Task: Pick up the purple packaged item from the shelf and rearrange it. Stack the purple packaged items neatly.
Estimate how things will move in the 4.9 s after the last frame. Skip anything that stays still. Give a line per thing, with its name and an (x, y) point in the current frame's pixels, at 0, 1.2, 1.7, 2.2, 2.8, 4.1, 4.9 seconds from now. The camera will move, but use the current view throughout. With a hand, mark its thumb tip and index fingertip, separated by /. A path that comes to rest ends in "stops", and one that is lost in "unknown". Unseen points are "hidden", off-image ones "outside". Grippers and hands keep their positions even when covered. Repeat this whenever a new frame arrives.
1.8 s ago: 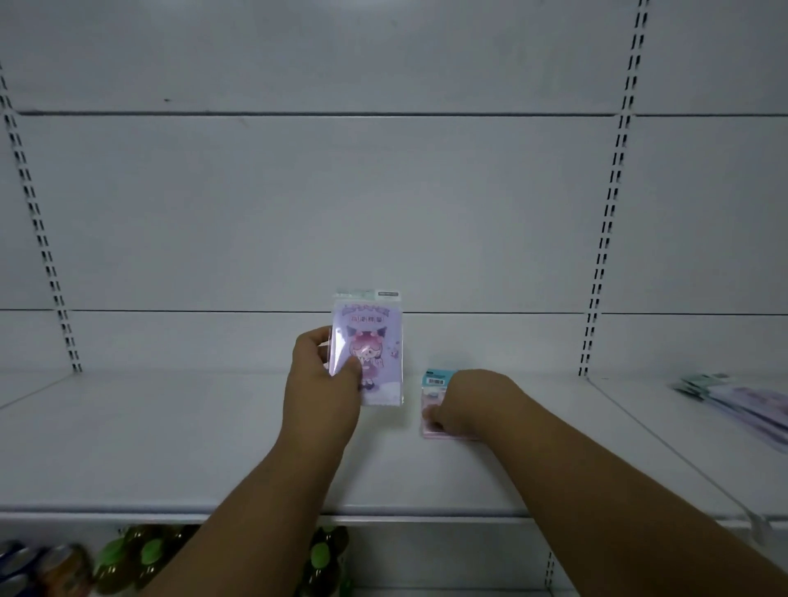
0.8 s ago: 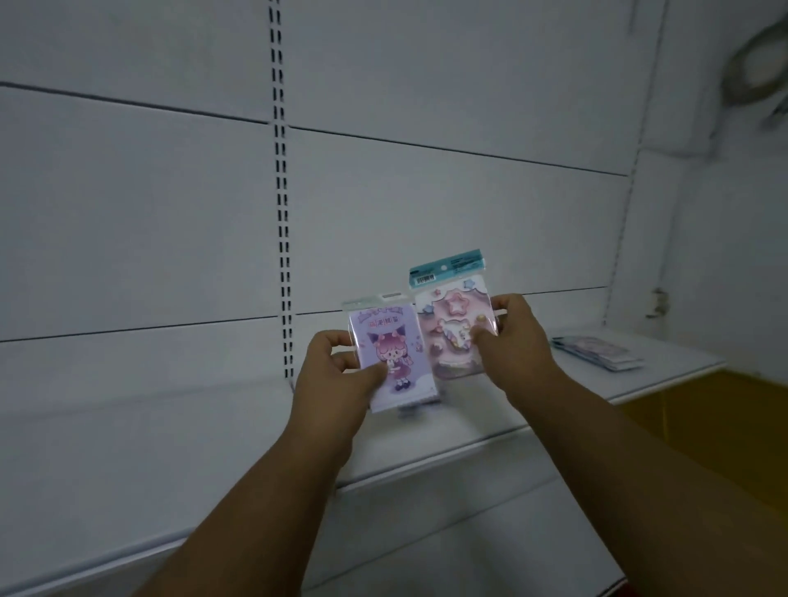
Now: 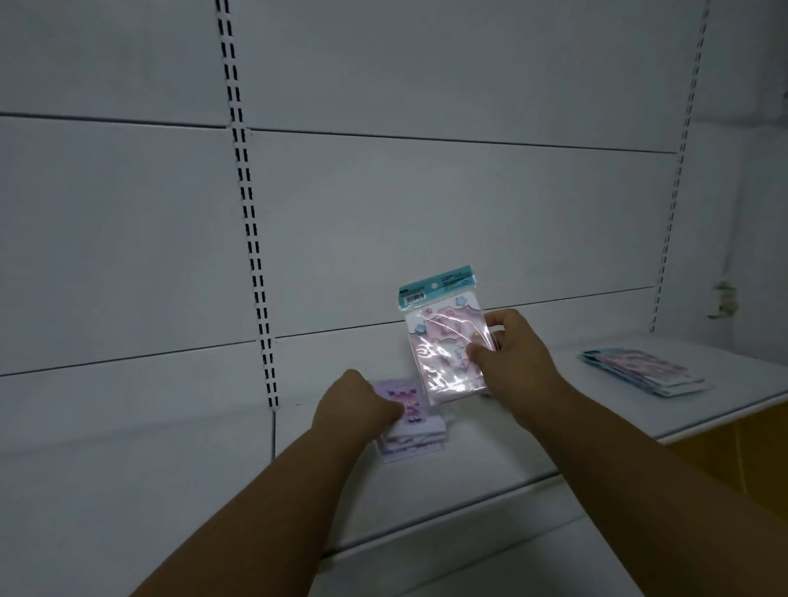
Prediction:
purple cartoon notepad pack: (404, 407) (552, 383) hidden hidden (396, 410) stops
pink pack with teal header: (448, 337) (652, 350) (625, 369) (629, 358) stops
stack of purple notepad packs: (411, 441) (411, 441) hidden hidden (408, 442) (392, 412) (393, 415)
left hand: (395, 405)/(373, 401) (601, 319)/(599, 325) (582, 345)/(574, 339) (495, 365)/(479, 363) (384, 401)/(364, 426) (383, 398)/(377, 380) (378, 435)/(377, 412)
right hand: (470, 339)/(477, 322) (695, 338)/(707, 346) (657, 343)/(669, 340) (502, 312)/(500, 295) (404, 395)/(430, 394) (400, 393)/(393, 384) (410, 431)/(407, 406)

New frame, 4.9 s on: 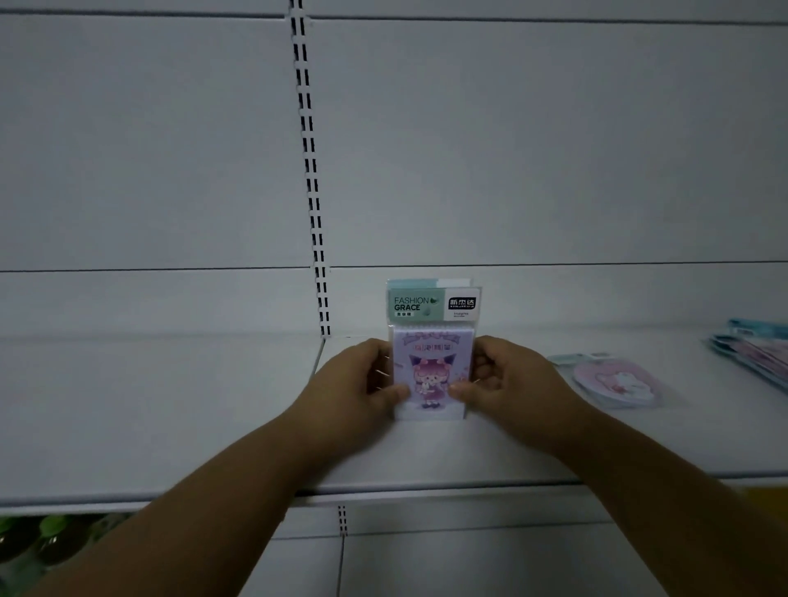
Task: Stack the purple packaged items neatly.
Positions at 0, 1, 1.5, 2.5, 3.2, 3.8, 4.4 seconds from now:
stack of purple notepad packs: (432, 367) (423, 395) stops
left hand: (409, 385)/(412, 360) (393, 379)/(367, 409) (397, 405)/(374, 410) (392, 391)/(366, 414) (392, 383)/(375, 397) (366, 373)/(368, 388) (388, 353)/(380, 374)
right hand: (447, 388)/(449, 360) (454, 363)/(482, 397) (453, 401)/(461, 404) (456, 397)/(473, 414) (453, 390)/(473, 406) (479, 349)/(471, 383) (442, 343)/(464, 372)

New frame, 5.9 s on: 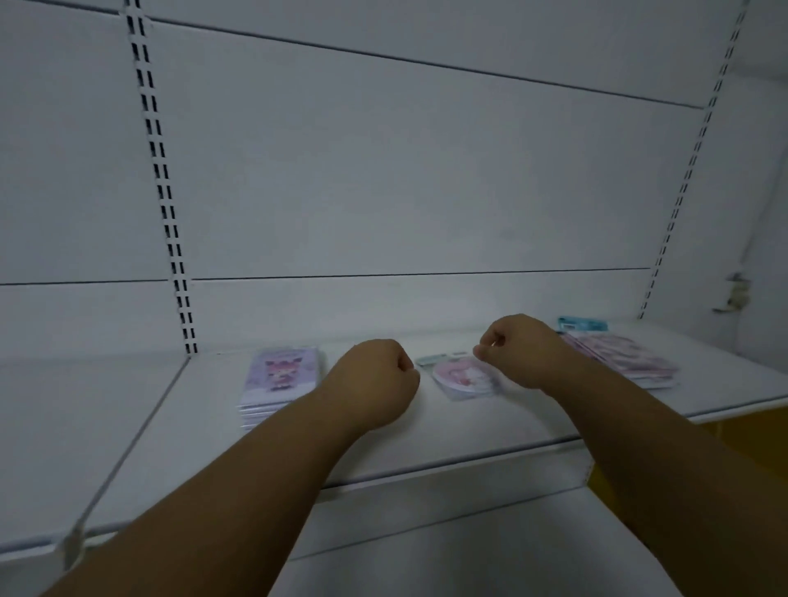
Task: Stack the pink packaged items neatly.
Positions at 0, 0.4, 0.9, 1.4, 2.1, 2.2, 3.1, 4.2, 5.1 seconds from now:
pink pack with teal header: (613, 348) (613, 348) (613, 348) (613, 348) (613, 348) (613, 348) (613, 348) (578, 332) (573, 335)
stack of pink packs with teal headers: (622, 364) (622, 364) (622, 364) (622, 364) (622, 364) (622, 364) hidden (586, 333) (578, 336)
left hand: (409, 366)/(402, 378) (448, 382)/(444, 396) (430, 387)/(416, 400) (427, 390)/(410, 399) (429, 395)/(411, 405) (428, 395)/(409, 403) (507, 363)/(489, 367) (602, 348)/(576, 325) (586, 356)/(574, 349)
right hand: (475, 345)/(484, 353) (499, 370)/(504, 374) (493, 389)/(489, 383) (493, 391)/(488, 384) (493, 393)/(490, 387) (494, 392)/(491, 386) (566, 347)/(567, 347) (623, 310)/(620, 299) (618, 341)/(608, 334)

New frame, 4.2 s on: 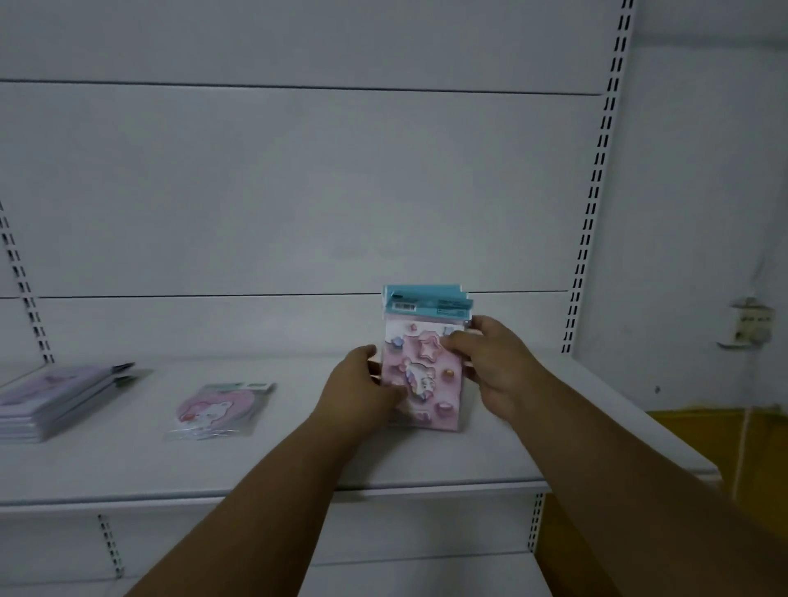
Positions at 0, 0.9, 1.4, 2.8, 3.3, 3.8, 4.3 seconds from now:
pink pack with teal header: (425, 366) (399, 368) (378, 379) (368, 379) stops
stack of pink packs with teal headers: (426, 367) (398, 370) (379, 405) (368, 404) stops
left hand: (403, 387)/(391, 357) (373, 395)/(373, 386) (350, 384)/(337, 396) (327, 410)/(317, 422) (329, 394)/(324, 407) (328, 395)/(322, 409) (332, 401)/(318, 394)
right hand: (440, 342)/(443, 329) (413, 380)/(418, 370) (388, 376)/(412, 387) (403, 416)/(419, 423) (407, 403)/(418, 413) (405, 404)/(416, 412) (410, 392)/(423, 393)

